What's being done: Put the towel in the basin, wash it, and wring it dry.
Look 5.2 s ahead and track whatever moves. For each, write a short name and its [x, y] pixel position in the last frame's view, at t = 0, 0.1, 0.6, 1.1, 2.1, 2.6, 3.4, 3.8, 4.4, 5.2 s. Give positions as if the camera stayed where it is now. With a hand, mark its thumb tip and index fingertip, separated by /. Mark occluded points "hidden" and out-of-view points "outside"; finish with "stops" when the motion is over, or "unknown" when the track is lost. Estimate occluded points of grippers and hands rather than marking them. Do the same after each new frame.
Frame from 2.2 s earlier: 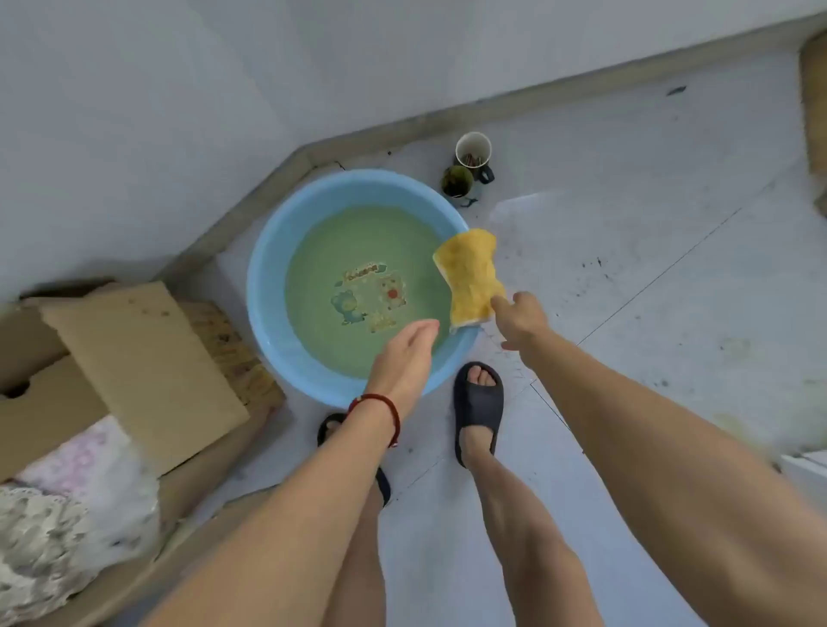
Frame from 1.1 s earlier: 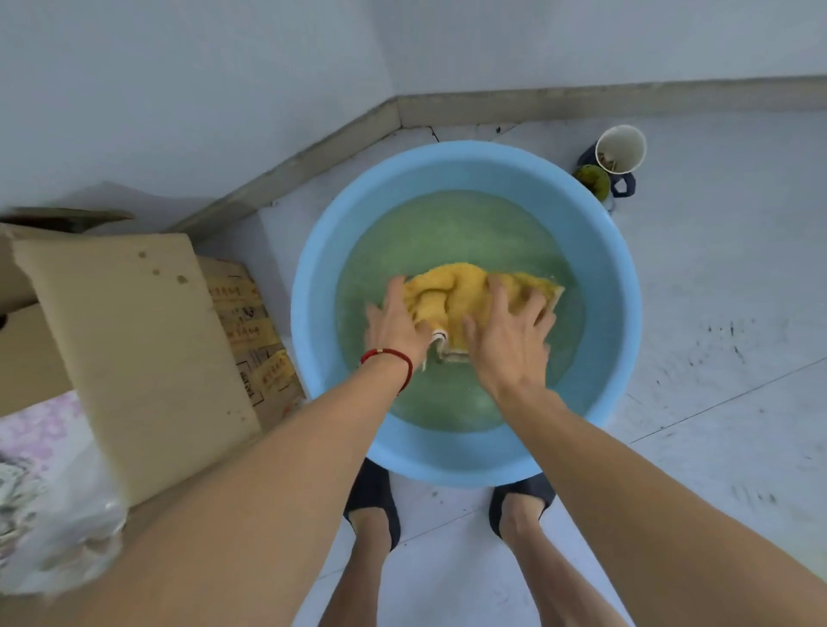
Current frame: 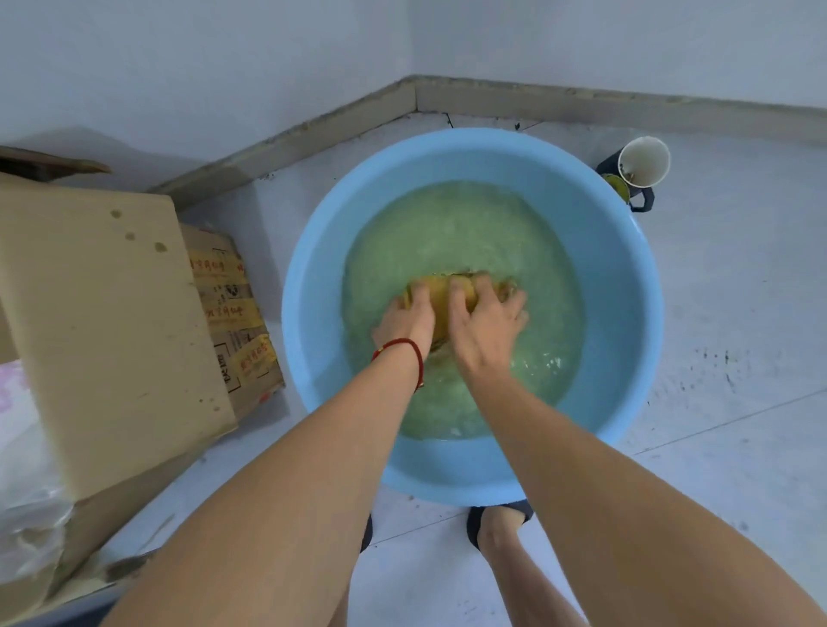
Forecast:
yellow towel: [447, 300] [446, 301] [454, 309] [441, 312] [491, 305] [523, 307] [531, 354] [523, 327] [509, 327] [645, 457]
left hand: [415, 278]/[412, 301] [431, 273]/[440, 303] [413, 269]/[414, 300] [420, 282]/[401, 304] [553, 260]/[532, 269] [498, 416]/[445, 331] [453, 342]/[454, 336] [481, 397]/[495, 367] [443, 310]/[432, 307] [624, 300]/[579, 281]
right hand: [455, 284]/[459, 290] [450, 270]/[441, 295] [462, 286]/[489, 279] [464, 283]/[487, 280] [491, 394]/[500, 242] [599, 331]/[545, 214] [528, 429]/[556, 413] [513, 381]/[532, 320] [515, 380]/[522, 343] [789, 381]/[372, 445]

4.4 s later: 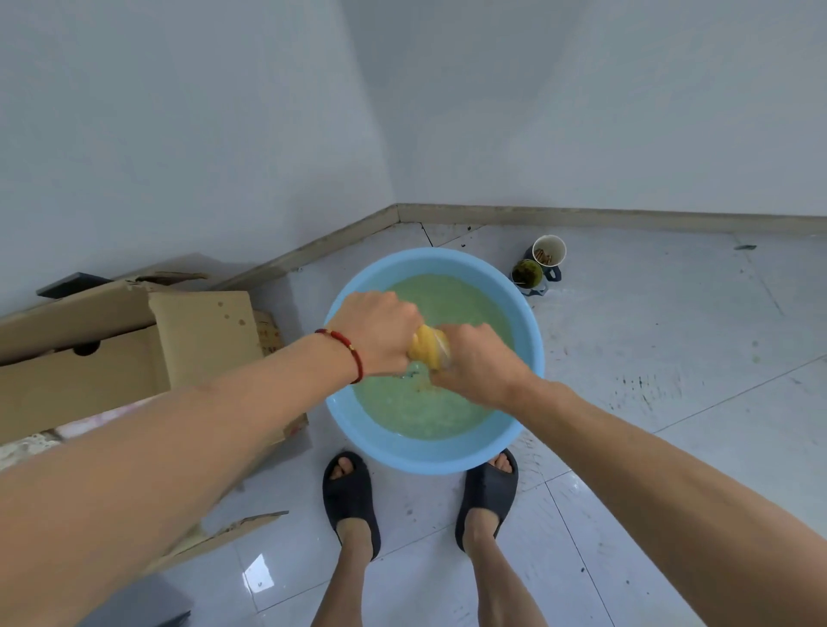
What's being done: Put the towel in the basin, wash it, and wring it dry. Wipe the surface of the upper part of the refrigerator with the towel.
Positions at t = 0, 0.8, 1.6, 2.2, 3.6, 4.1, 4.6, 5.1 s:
yellow towel: [429, 346] [450, 373] [427, 353] [436, 390] [390, 393] hidden hidden hidden
left hand: [401, 341]/[395, 339] [443, 328]/[437, 324] [432, 401]/[417, 381] [429, 331]/[431, 336] [391, 464]/[383, 375] unknown
right hand: [433, 370]/[436, 353] [441, 336]/[370, 378] [441, 353]/[442, 336] [412, 427]/[393, 401] [373, 517]/[463, 420] unknown

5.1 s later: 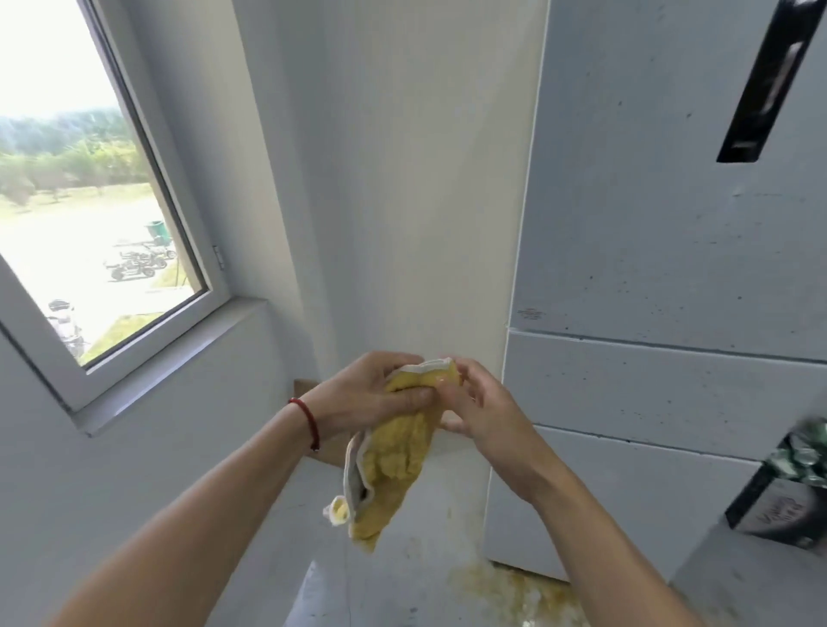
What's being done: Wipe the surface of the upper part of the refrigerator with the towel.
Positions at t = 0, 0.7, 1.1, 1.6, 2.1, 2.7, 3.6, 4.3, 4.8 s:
yellow towel: [392, 447] [492, 454] [562, 481] [675, 468] [755, 439] [742, 349] outside outside outside
left hand: [438, 391]/[431, 396] [473, 339]/[500, 383] [540, 428]/[531, 441] [639, 370]/[620, 391] [716, 388]/[694, 333] [744, 248]/[716, 278] outside outside outside
right hand: [437, 382]/[430, 371] [514, 389]/[510, 381] [587, 463]/[600, 446] [718, 459]/[736, 409] [794, 416]/[799, 379] [781, 321]/[748, 315] outside outside outside

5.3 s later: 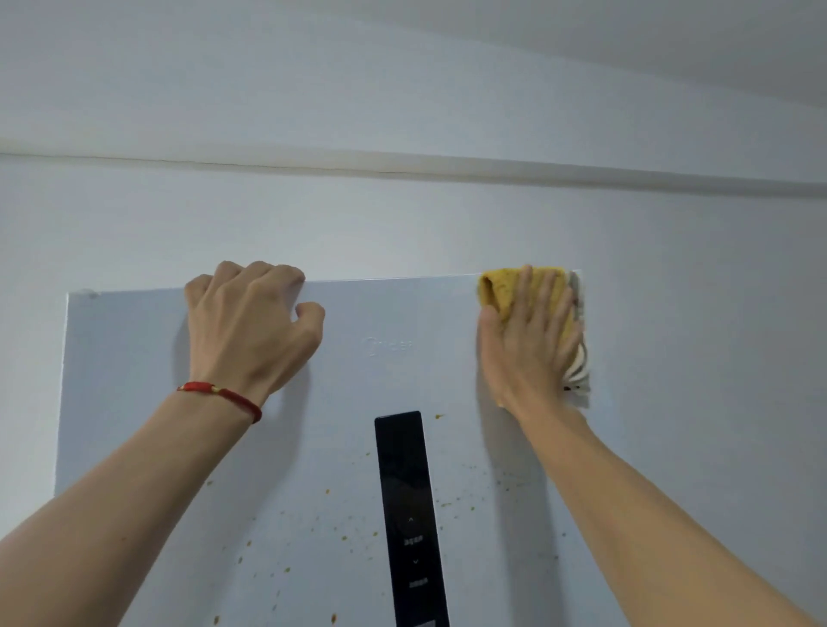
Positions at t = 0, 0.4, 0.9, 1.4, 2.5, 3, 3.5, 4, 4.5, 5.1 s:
yellow towel: [534, 321] [549, 325] [238, 326] [435, 362] [173, 472] [545, 403] [480, 456] [105, 604] [539, 486] [293, 582]
left hand: [298, 303]/[298, 293] [285, 309]/[293, 277] [39, 410]/[62, 345] outside/[29, 400] [29, 536]/[72, 485] [281, 481]/[300, 443] [209, 505]/[222, 467] outside/[7, 552] [240, 596]/[256, 534] outside/[6, 621]
right hand: [495, 306]/[534, 268] [521, 334]/[536, 281] [184, 363]/[204, 288] [400, 358]/[441, 305] [83, 558]/[83, 483] [522, 426]/[531, 367] [444, 471]/[474, 409] outside [505, 518]/[518, 449] outside/[266, 541]

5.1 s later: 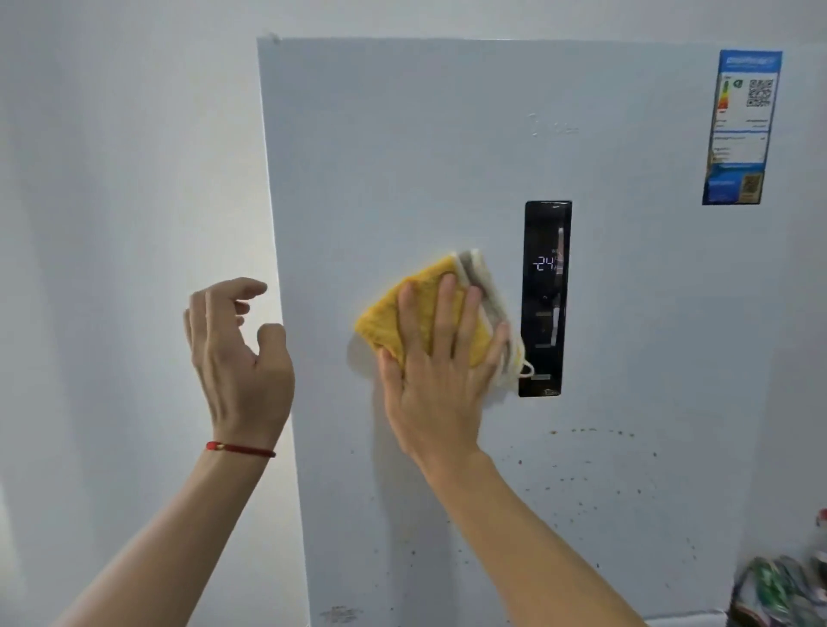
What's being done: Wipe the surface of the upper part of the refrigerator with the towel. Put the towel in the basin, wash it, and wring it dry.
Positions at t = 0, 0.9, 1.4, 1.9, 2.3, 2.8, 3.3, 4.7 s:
yellow towel: [439, 321] [772, 349] [345, 369] [187, 585] outside hidden hidden hidden
left hand: [259, 335]/[259, 293] [398, 359]/[410, 330] [223, 424]/[221, 391] [114, 601]/[142, 580] unknown
right hand: [393, 344]/[419, 288] [744, 358]/[808, 329] [314, 398]/[315, 347] [198, 546]/[162, 561] outside unknown

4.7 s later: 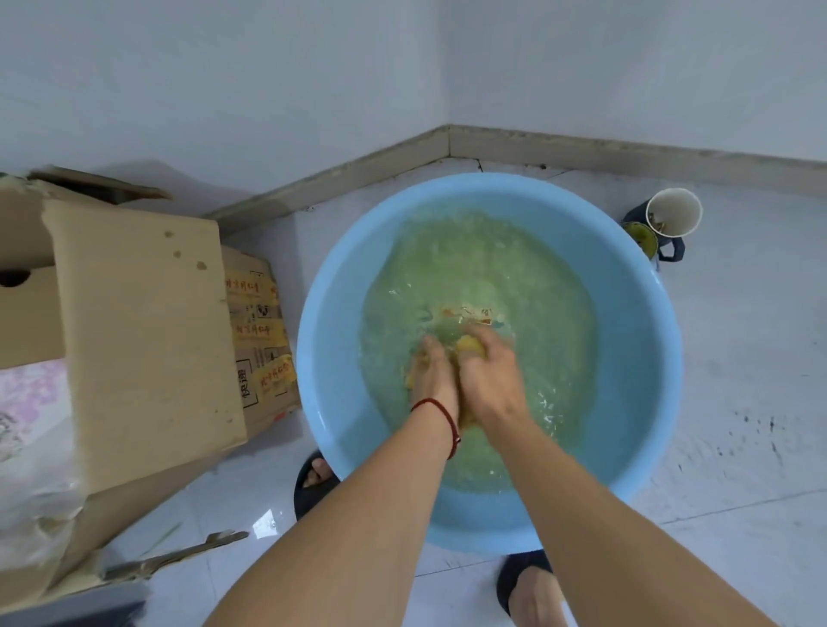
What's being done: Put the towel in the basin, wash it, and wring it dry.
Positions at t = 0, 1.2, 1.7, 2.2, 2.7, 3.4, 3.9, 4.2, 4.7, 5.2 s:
yellow towel: [459, 362] [482, 358] [476, 362] [466, 346] [481, 359] [522, 360] [488, 366] [540, 384] [567, 505] [481, 441]
left hand: [419, 332]/[428, 351] [443, 340]/[438, 340] [466, 330]/[463, 346] [452, 317]/[469, 343] [450, 330]/[466, 352] [527, 373]/[522, 368] [474, 367]/[409, 406] [576, 529]/[513, 322] [507, 347]/[574, 348] [553, 531]/[533, 502]
right hand: [461, 351]/[459, 324] [502, 337]/[513, 325] [484, 310]/[504, 326] [458, 306]/[457, 341] [471, 333]/[479, 322] [564, 396]/[552, 297] [531, 408]/[519, 294] [575, 460]/[519, 316] [612, 567]/[436, 472] [548, 417]/[548, 385]

